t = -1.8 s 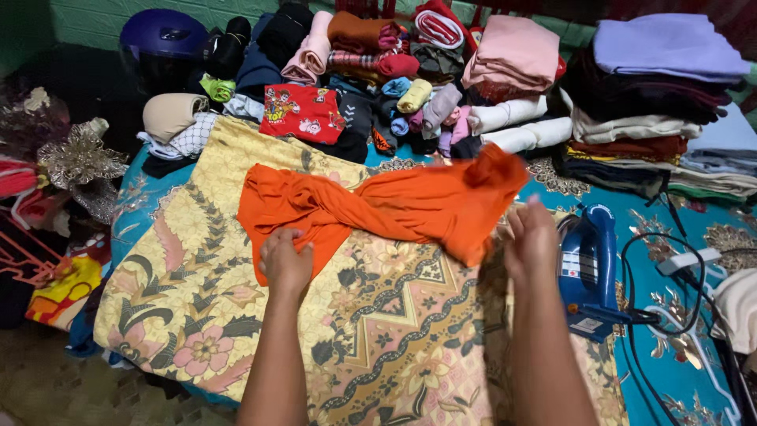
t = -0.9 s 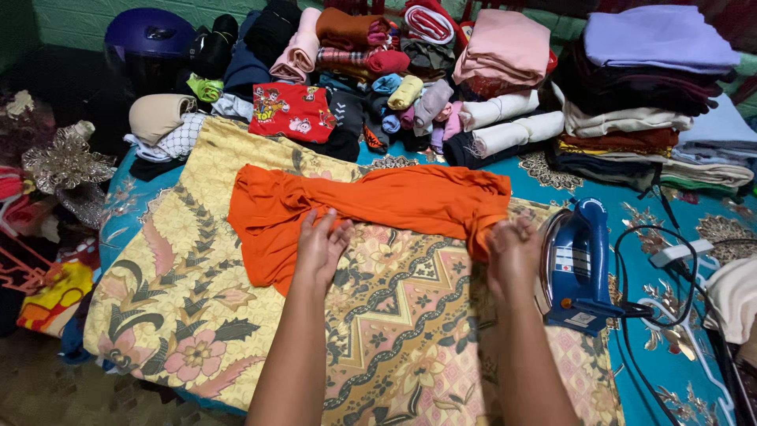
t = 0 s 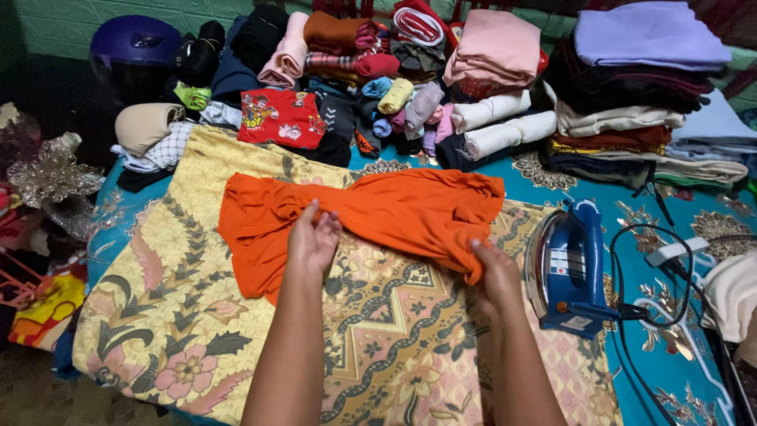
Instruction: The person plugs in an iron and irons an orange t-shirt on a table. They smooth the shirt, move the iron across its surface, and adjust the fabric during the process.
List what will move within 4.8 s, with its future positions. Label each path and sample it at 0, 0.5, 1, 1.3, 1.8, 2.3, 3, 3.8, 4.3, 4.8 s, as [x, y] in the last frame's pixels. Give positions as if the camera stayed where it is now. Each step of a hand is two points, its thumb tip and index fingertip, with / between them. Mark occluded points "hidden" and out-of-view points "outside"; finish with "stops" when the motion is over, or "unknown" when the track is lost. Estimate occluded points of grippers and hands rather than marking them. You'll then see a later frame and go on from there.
orange t-shirt: [361, 218] [372, 229] [380, 204] [375, 221] [366, 100] [357, 231] [341, 251] [348, 255] [336, 251] [336, 248]
left hand: [313, 203]/[319, 207] [269, 212]/[292, 201] [211, 189]/[241, 164] [243, 205]/[265, 191] [160, 74]/[183, 35] [229, 251]/[240, 239] [179, 300]/[128, 321] [241, 225]/[236, 211] [188, 209]/[170, 200] [362, 262]/[359, 257]
right hand: [476, 240]/[470, 236] [476, 261]/[462, 245] [548, 243]/[543, 188] [508, 225]/[493, 191] [558, 164]/[551, 112] [486, 275]/[489, 271] [491, 314]/[514, 314] [449, 273]/[456, 263] [428, 267]/[438, 251] [482, 257]/[492, 242]

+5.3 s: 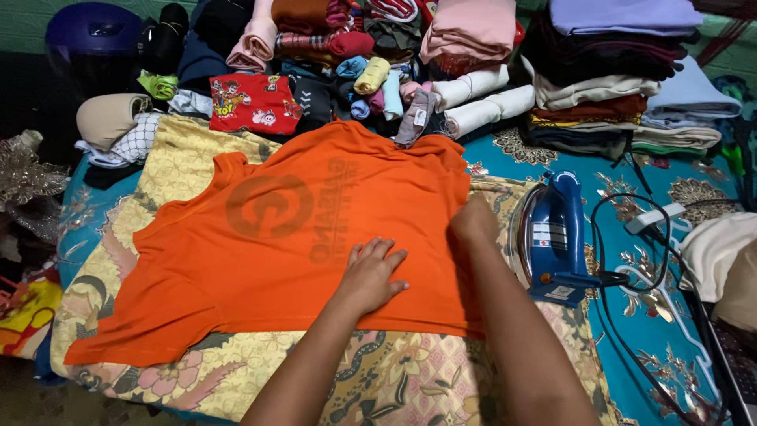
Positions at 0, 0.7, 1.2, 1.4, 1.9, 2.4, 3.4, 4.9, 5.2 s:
blue corded clothes iron: [552, 240] [552, 240] [552, 239] [550, 237] [556, 235] [558, 233] [559, 244] [418, 252] [451, 277]
left hand: [404, 288]/[401, 253] [461, 333]/[467, 300] [488, 330]/[487, 313] [522, 280]/[512, 231] [473, 237]/[447, 198] [452, 245]/[428, 206] [417, 221]/[384, 189] [335, 215]/[327, 196] [374, 215]/[372, 194]
right hand: [463, 212]/[479, 202] [525, 177]/[541, 171] [546, 169]/[575, 178] [548, 163]/[570, 171] [559, 162]/[569, 164] [559, 161]/[565, 159] [566, 198]/[588, 182] [407, 211]/[401, 187] [441, 241]/[431, 217]

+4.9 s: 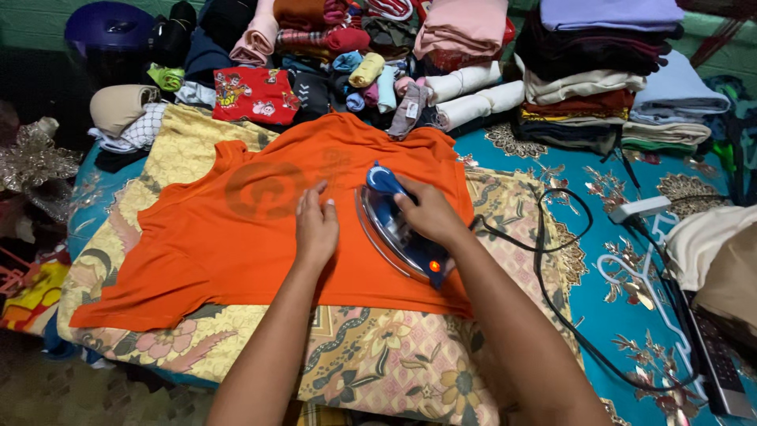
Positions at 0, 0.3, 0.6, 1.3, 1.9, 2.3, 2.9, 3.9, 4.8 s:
blue corded clothes iron: [402, 230] [431, 254] [431, 258] [395, 225] [438, 261] [407, 238] [357, 203] [354, 226] [438, 253]
left hand: [331, 202]/[324, 184] [367, 201]/[366, 182] [392, 203]/[399, 188] [333, 198]/[315, 175] [333, 233]/[305, 206] [315, 230]/[310, 213] [298, 226]/[295, 208] [262, 229]/[252, 213] [255, 227]/[239, 211]
right hand: [397, 197]/[393, 175] [428, 225]/[420, 204] [424, 240]/[422, 212] [388, 196]/[390, 170] [433, 242]/[430, 212] [402, 215]/[400, 190] [349, 174]/[357, 151] [344, 206]/[343, 177] [436, 230]/[441, 201]

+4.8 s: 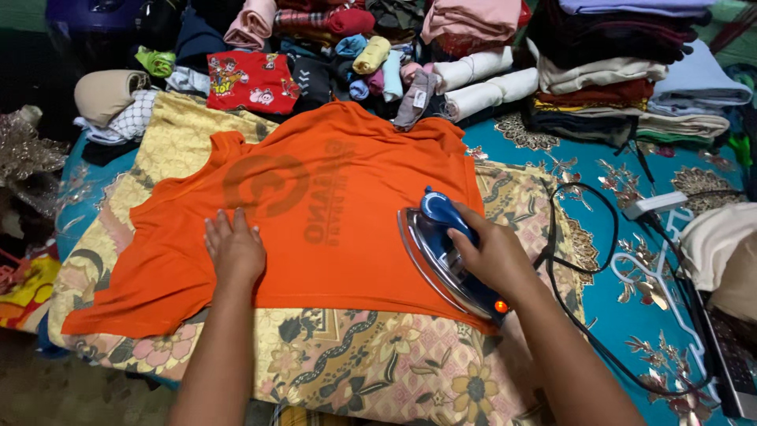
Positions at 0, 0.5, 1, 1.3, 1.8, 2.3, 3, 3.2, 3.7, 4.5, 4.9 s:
blue corded clothes iron: [451, 258] [423, 208] [456, 246] [464, 252] [434, 207] [450, 249] [372, 200] [399, 233] [405, 258] [328, 227] [330, 226]
left hand: [255, 226]/[237, 208] [346, 227]/[325, 200] [346, 229]/[325, 203] [346, 229]/[325, 203] [348, 228]/[328, 202] [346, 226]/[324, 199] [321, 205]/[293, 189] [306, 204]/[288, 188] [240, 203]/[223, 189] [231, 147]/[200, 133] [204, 105]/[177, 101]
right hand: [449, 234]/[454, 202] [426, 178]/[436, 153] [456, 217]/[467, 191] [468, 229]/[477, 202] [435, 179]/[446, 153] [449, 231]/[446, 200] [361, 175]/[364, 148] [390, 211]/[389, 181] [402, 245]/[392, 214] [322, 210]/[319, 183] [324, 213]/[324, 185]

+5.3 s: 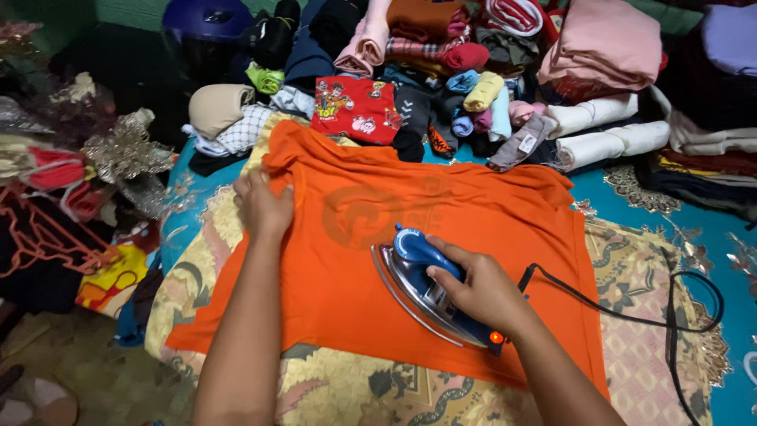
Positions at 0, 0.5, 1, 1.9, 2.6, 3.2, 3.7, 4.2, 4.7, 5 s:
orange t-shirt: [408, 246] [407, 250] [407, 253] [405, 257] [406, 263] [407, 258] [405, 259] [406, 259] [415, 255] [408, 252]
blue corded clothes iron: [433, 290] [422, 291] [366, 260] [388, 300] [404, 320] [381, 317] [344, 300] [325, 301] [341, 292] [321, 279]
left hand: [289, 192]/[262, 171] [286, 225]/[261, 214] [262, 222]/[242, 213] [258, 238]/[252, 234] [253, 233]/[205, 215] [221, 242]/[211, 241] [225, 251]/[207, 244] [225, 237]/[207, 228] [247, 218]/[237, 214] [233, 219]/[221, 211]
right hand: [431, 273]/[429, 238] [415, 274]/[409, 239] [351, 236]/[353, 202] [376, 279]/[374, 239] [394, 294]/[390, 253] [369, 298]/[361, 260] [329, 285]/[319, 246] [305, 279]/[299, 241] [328, 274]/[328, 236] [307, 261]/[309, 225]

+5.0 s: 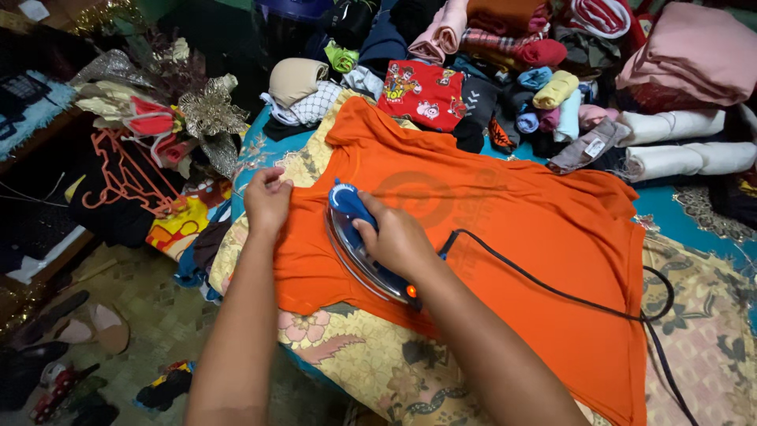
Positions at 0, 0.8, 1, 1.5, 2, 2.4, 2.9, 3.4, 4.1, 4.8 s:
blue corded clothes iron: [368, 245] [413, 277] [464, 311] [484, 305] [495, 305] [468, 288] [526, 320] [621, 383] [622, 397] [467, 305]
left hand: [290, 185]/[280, 176] [298, 184]/[302, 179] [346, 206]/[339, 193] [383, 232]/[364, 200] [373, 242]/[359, 222] [377, 234]/[370, 232] [405, 246]/[397, 237] [446, 272]/[439, 262] [422, 289]/[416, 273] [338, 270]/[330, 258]
right hand: [358, 225]/[363, 194] [404, 258]/[403, 220] [460, 291]/[458, 248] [484, 278]/[493, 244] [495, 282]/[498, 245] [463, 261]/[466, 226] [521, 305]/[518, 263] [625, 366]/[613, 317] [621, 380]/[618, 328] [457, 285]/[451, 243]

